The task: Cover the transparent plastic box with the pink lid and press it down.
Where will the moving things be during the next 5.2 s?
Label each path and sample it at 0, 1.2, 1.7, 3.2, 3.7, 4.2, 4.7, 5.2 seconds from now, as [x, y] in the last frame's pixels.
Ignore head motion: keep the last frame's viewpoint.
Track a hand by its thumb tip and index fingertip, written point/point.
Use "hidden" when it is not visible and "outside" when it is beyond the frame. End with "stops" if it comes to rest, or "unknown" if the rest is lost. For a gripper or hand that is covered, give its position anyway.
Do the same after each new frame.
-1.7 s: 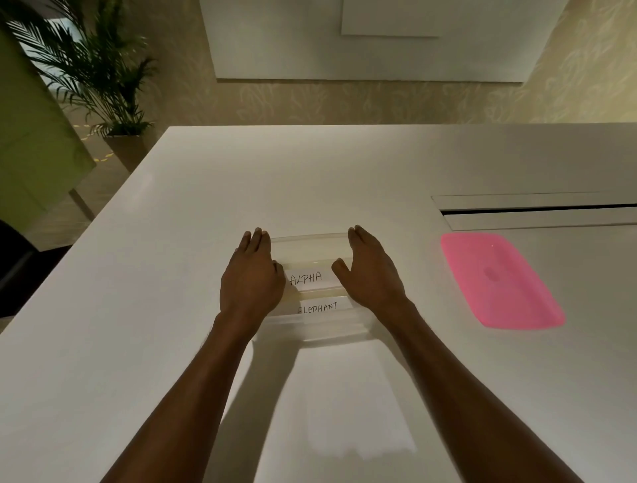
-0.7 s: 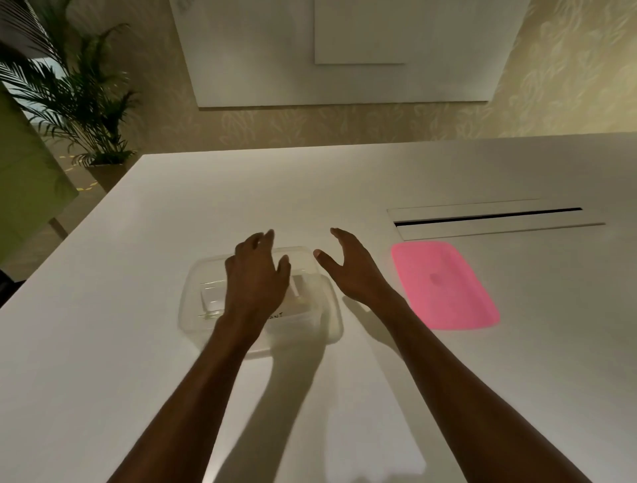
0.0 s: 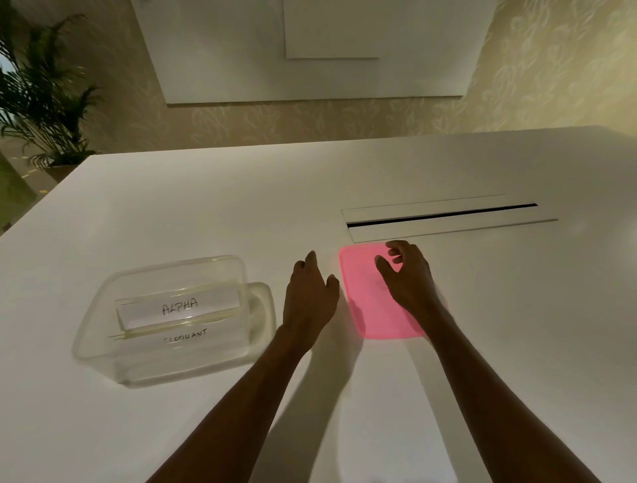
pink plastic lid: [383, 291] [373, 283] [316, 253] [159, 280] [171, 295] [172, 297] [179, 300] [183, 301]
left hand: [332, 276]/[313, 255] [331, 255]/[325, 269] [265, 226]/[258, 230] [83, 260]/[99, 254] [99, 269]/[107, 267] [102, 271]/[108, 272] [103, 272]/[110, 272] [164, 254]/[171, 244]
right hand: [381, 260]/[390, 247] [404, 255]/[402, 243] [365, 222]/[356, 196] [223, 232]/[219, 224] [232, 250]/[235, 242] [234, 252]/[234, 245] [243, 262]/[253, 262] [239, 256]/[238, 253]

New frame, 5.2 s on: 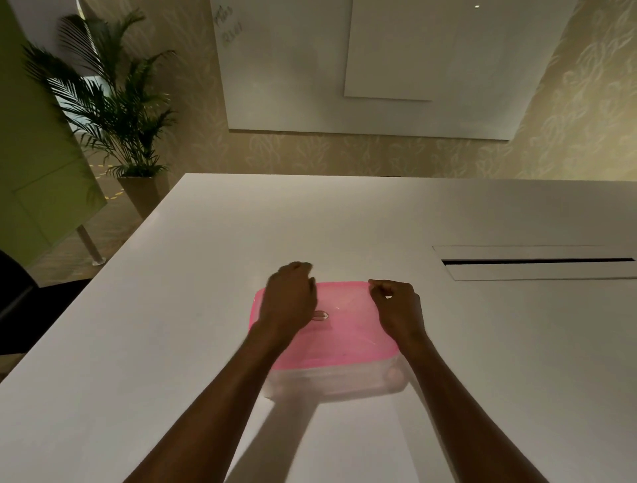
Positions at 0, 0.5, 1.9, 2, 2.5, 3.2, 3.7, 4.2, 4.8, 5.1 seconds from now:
left hand: [314, 277]/[313, 267] [350, 285]/[343, 290] [350, 282]/[346, 290] [347, 281]/[345, 290] [335, 278]/[339, 283] [282, 288]/[269, 288] [273, 275]/[263, 287] [277, 300]/[245, 313] [270, 303]/[248, 329] [271, 302]/[253, 337]
right hand: [376, 285]/[370, 282] [374, 285]/[380, 301] [382, 316]/[391, 337] [381, 316]/[388, 314] [350, 305]/[344, 278] [345, 304]/[350, 279] [348, 303]/[351, 277] [347, 304]/[350, 284] [346, 302]/[351, 277] [346, 303]/[350, 277]

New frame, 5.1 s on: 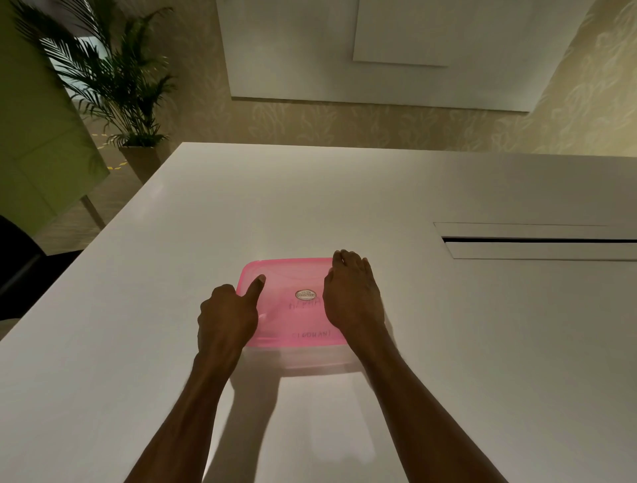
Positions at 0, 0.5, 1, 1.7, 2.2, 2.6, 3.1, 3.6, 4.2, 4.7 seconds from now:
left hand: [257, 275]/[240, 309] [256, 276]/[236, 313] [256, 276]/[231, 312] [265, 278]/[244, 263] [269, 255]/[254, 269] [267, 239]/[253, 259] [263, 256]/[253, 266] [246, 238]/[242, 257] [248, 284]/[231, 304] [235, 293]/[236, 310]
right hand: [335, 278]/[342, 252] [335, 276]/[342, 251] [333, 275]/[341, 248] [314, 277]/[319, 265] [347, 252]/[356, 265] [347, 237]/[357, 251] [354, 236]/[363, 250] [368, 234]/[373, 253] [377, 287]/[383, 308] [379, 287]/[376, 321]

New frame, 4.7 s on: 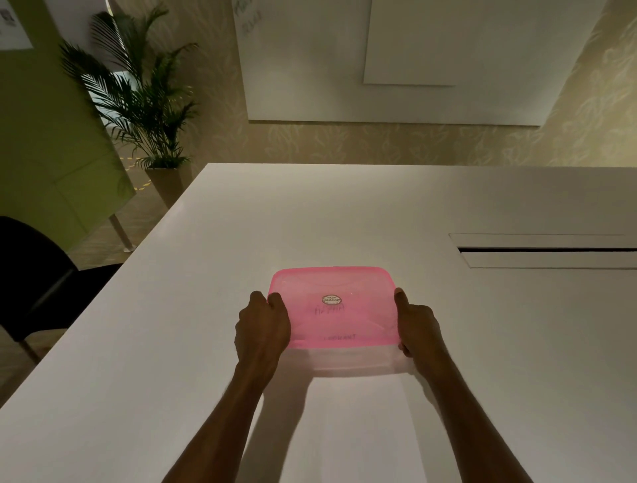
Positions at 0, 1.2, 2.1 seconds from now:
pink plastic lid: [333, 307] [335, 282] [332, 232]
transparent plastic box: [334, 328] [336, 303] [333, 250]
left hand: [267, 298]/[267, 313] [327, 284]/[324, 265] [321, 238]/[317, 232]
right hand: [400, 292]/[399, 324] [339, 288]/[341, 269] [339, 236]/[341, 229]

